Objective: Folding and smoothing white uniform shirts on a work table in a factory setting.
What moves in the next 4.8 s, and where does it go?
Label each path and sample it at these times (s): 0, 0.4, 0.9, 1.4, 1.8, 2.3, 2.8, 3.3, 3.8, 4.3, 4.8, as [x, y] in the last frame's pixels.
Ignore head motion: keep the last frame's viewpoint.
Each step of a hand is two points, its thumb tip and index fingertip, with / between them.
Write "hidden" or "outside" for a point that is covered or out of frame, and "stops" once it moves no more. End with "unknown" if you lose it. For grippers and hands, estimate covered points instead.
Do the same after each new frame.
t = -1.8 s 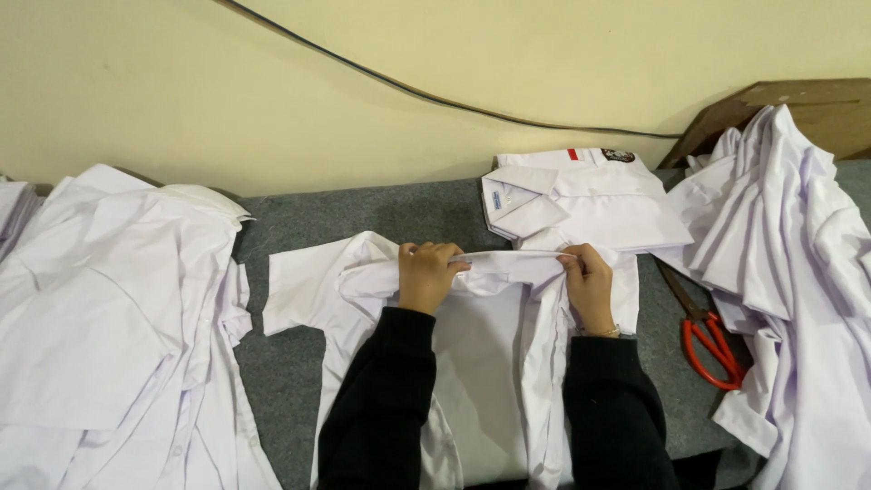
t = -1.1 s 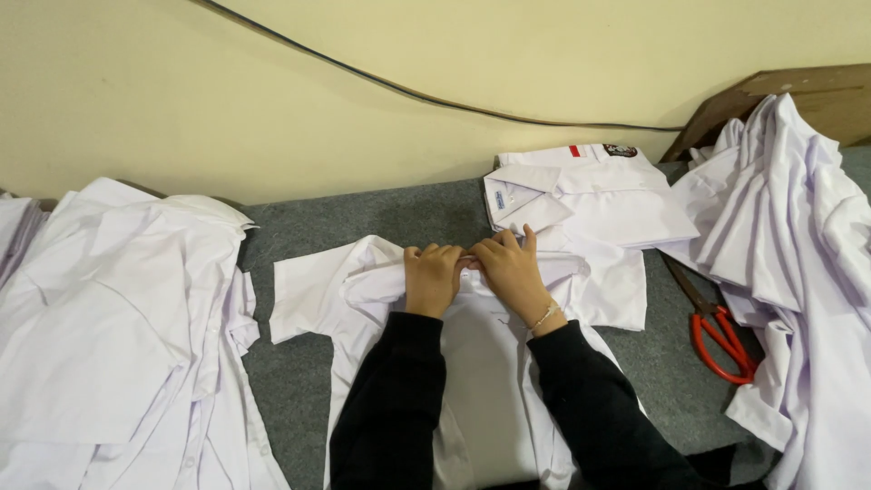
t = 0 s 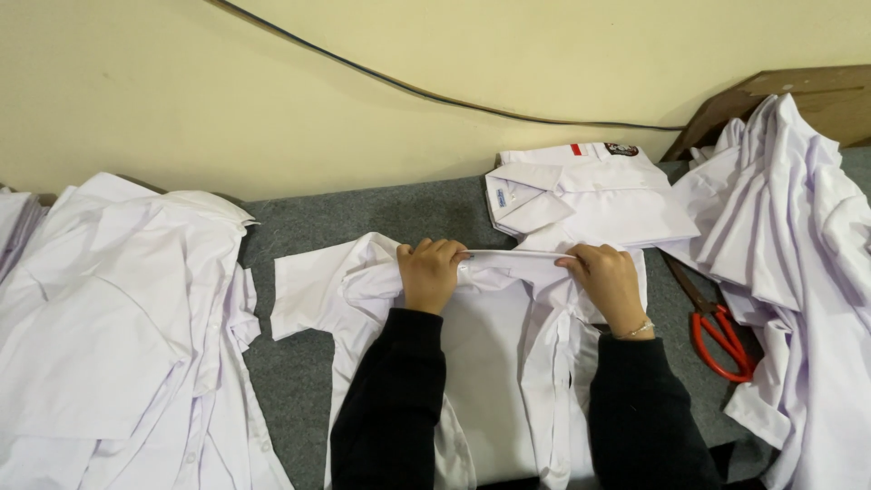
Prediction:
left hand: [470, 255]/[461, 254] [470, 254]/[461, 253] [468, 252]/[462, 251] [439, 265]/[436, 262] [411, 272]/[407, 268] [381, 277]/[367, 271] [383, 281]/[369, 267] [369, 272]/[364, 269] [419, 264]/[412, 265] [377, 275]/[369, 271] [366, 265]/[370, 257]
right hand: [558, 264]/[570, 261] [566, 264]/[575, 253] [466, 256]/[469, 250] [470, 255]/[473, 255] stops

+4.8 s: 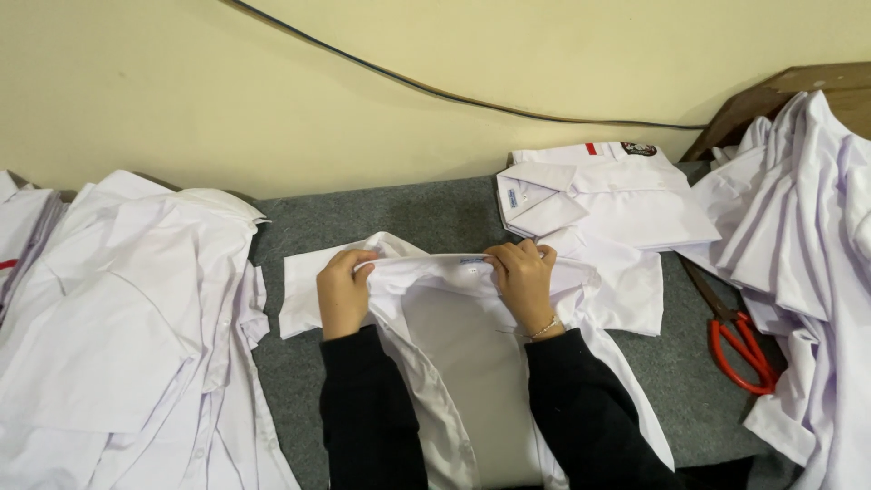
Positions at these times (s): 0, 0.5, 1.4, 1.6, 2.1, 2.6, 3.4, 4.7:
left hand: [373, 264]/[377, 256] [430, 274]/[421, 268] [416, 265]/[418, 240] [488, 266]/[482, 255] [461, 255]/[460, 253] [464, 257]/[453, 252] [460, 243]/[489, 239] [452, 254]/[455, 241]
right hand: [484, 255]/[488, 257] [479, 257]/[484, 259] [481, 257]/[487, 258] [484, 261]/[490, 260] [549, 258]/[561, 253] [548, 251]/[568, 252] [469, 310]/[479, 309] [675, 331]/[682, 326]

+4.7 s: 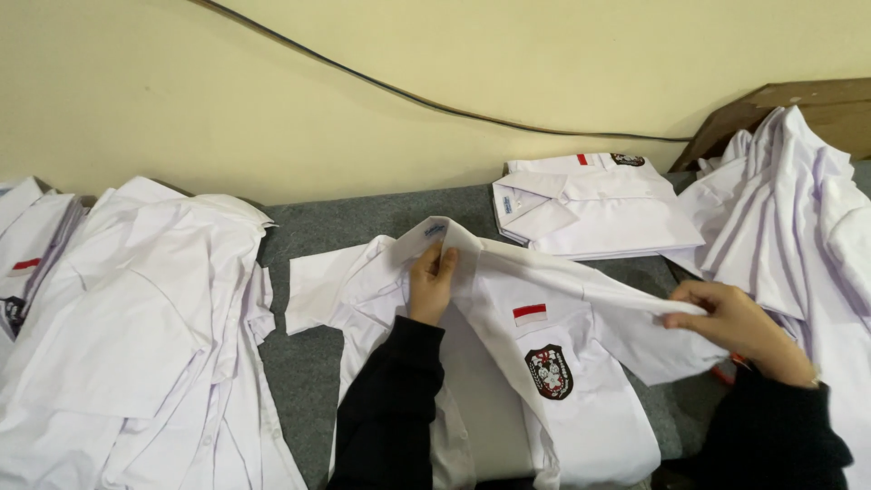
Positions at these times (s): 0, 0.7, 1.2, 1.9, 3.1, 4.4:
white short-sleeved uniform shirt with pocket badge: [485, 365] [498, 363] [497, 351] [496, 350] [498, 353] [482, 369]
left hand: [453, 249]/[457, 238] [492, 230]/[493, 232] [498, 232]/[495, 228] [499, 231]/[494, 228] [503, 233]/[502, 220] [129, 342]/[118, 337]
right hand: [663, 323]/[670, 319] [670, 277]/[678, 278] [520, 234]/[518, 218] [516, 227]/[510, 223] [519, 221]/[526, 229] [389, 242]/[407, 258]

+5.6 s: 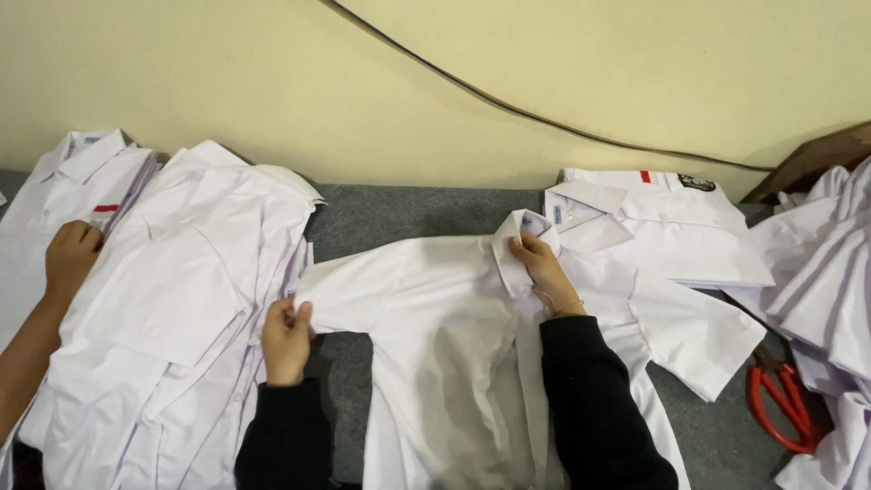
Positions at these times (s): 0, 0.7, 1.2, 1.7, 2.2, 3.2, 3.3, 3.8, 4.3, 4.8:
left hand: [310, 307]/[303, 308] [456, 234]/[455, 226] [478, 241]/[470, 232] [477, 249]/[481, 236] [478, 243]/[478, 231] [479, 235]/[484, 230] [480, 236]/[483, 230] stops
right hand: [509, 239]/[504, 241] [505, 234]/[500, 226] [500, 236]/[498, 229] [497, 235]/[496, 238] [495, 230]/[495, 230] [498, 224]/[498, 223] [500, 223]/[500, 224] [494, 228]/[499, 218] [499, 229]/[502, 213] [502, 228]/[505, 217]

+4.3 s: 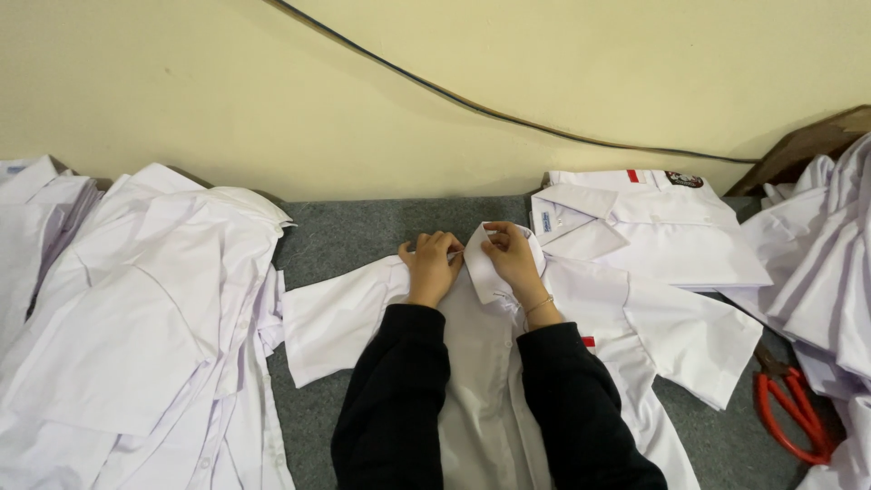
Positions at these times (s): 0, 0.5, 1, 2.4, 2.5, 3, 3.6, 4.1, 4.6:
left hand: [462, 256]/[459, 253] [460, 251]/[460, 249] [433, 250]/[426, 251] [459, 261]/[457, 255] [459, 260]/[456, 256] [464, 265]/[462, 255] [454, 267]/[455, 246] [468, 234]/[469, 220] [475, 228]/[474, 226]
right hand: [483, 244]/[485, 227] [486, 242]/[488, 230] [483, 239]/[486, 237] [480, 238]/[482, 237] [479, 238]/[481, 237] [488, 238]/[487, 230] [488, 241]/[483, 231] [525, 236]/[530, 219] [530, 237]/[533, 230]

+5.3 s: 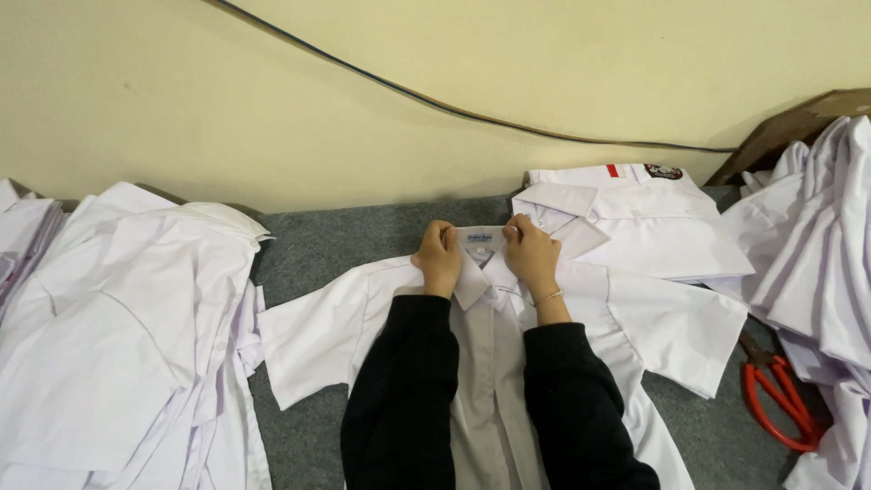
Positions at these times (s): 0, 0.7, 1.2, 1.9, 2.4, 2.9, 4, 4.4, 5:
white short-sleeved uniform shirt with pocket badge: [494, 374] [492, 376] [494, 376] [490, 377] [505, 480] [497, 418] [509, 468] [502, 456] [509, 461]
left hand: [450, 230]/[452, 230] [467, 227]/[462, 231] [451, 221]/[458, 227] [445, 216]/[449, 212] [376, 474]/[391, 449] outside outside outside outside
right hand: [506, 229]/[507, 232] [491, 230]/[493, 232] [511, 228]/[507, 229] [539, 210]/[534, 211] [710, 349]/[713, 305] outside outside [760, 449]/[784, 441] [764, 421]/[800, 407]

